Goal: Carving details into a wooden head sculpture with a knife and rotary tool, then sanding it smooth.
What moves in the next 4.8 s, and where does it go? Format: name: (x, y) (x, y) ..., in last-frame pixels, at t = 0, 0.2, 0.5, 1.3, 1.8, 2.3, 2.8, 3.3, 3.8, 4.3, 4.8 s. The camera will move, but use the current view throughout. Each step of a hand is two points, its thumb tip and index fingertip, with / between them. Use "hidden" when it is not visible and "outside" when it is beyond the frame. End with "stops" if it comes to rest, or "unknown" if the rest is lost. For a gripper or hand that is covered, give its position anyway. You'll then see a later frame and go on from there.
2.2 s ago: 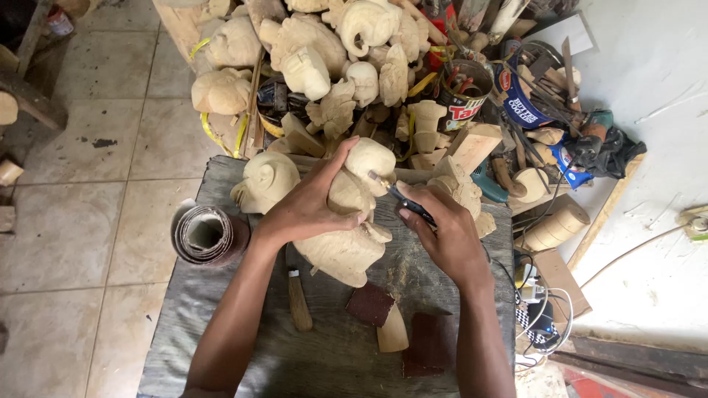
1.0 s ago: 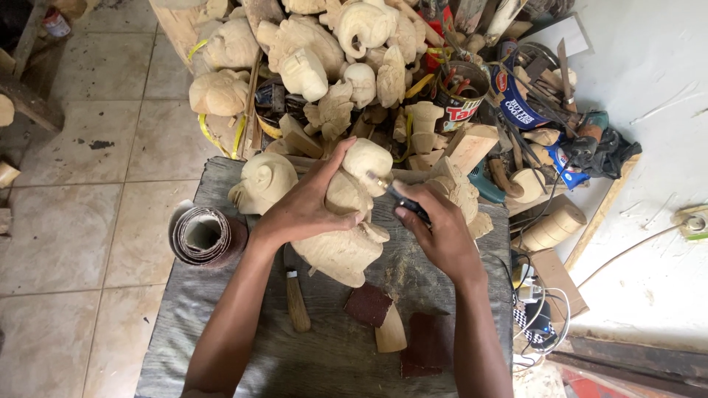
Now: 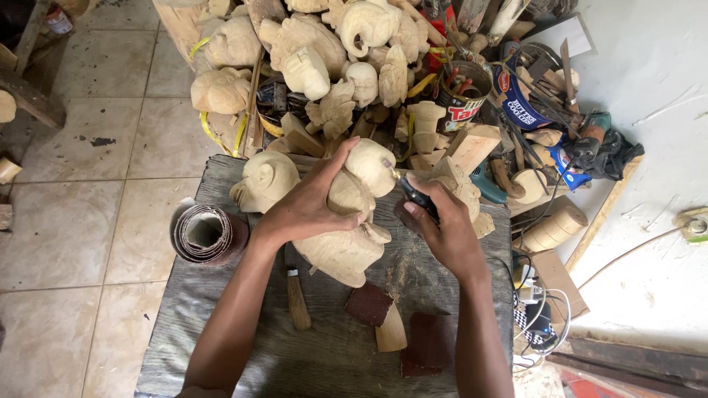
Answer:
black handheld rotary tool: (420, 199) (417, 201) (416, 201) (409, 212) (413, 199) (412, 197) (411, 202) stops
right hand: (405, 206)/(403, 185) (402, 206)/(400, 184) (400, 214)/(401, 192) (396, 220)/(389, 194) (400, 208)/(397, 185) (398, 203)/(399, 177) (397, 203)/(394, 179) (394, 210)/(393, 186) (402, 204)/(402, 180) (397, 208)/(390, 183) (399, 204)/(395, 182)

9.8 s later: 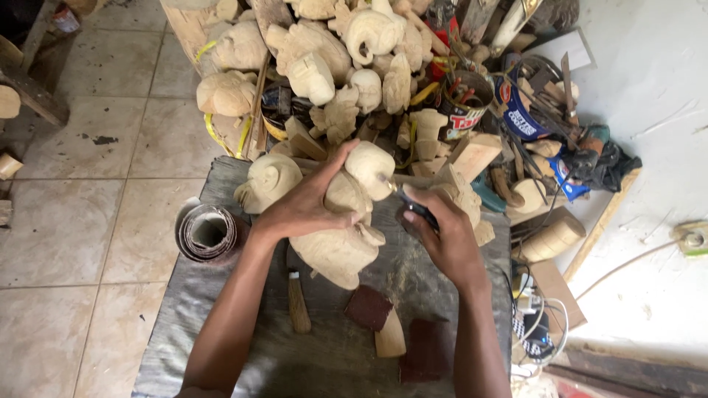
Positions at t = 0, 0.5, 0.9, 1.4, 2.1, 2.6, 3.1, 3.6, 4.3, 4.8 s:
right hand: (407, 213)/(404, 187) (407, 220)/(406, 197) (409, 213)/(407, 191) (411, 215)/(408, 191) (406, 221)/(409, 191) (397, 221)/(400, 199) (396, 219)/(397, 201) (398, 223)/(398, 201) (404, 220)/(408, 201) (408, 217)/(410, 201)

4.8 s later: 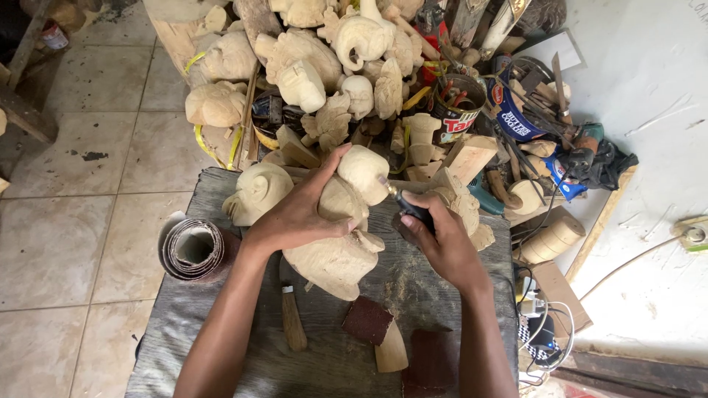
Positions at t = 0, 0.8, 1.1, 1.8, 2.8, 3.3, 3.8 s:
black handheld rotary tool: (417, 212) (415, 206) (415, 206) (413, 211) (408, 221) (405, 221) (409, 216)
right hand: (405, 223)/(406, 207) (403, 218)/(402, 201) (404, 217)/(408, 201) (400, 222)/(399, 204) (393, 230)/(388, 208) (390, 227)/(387, 206) (394, 227)/(394, 207)

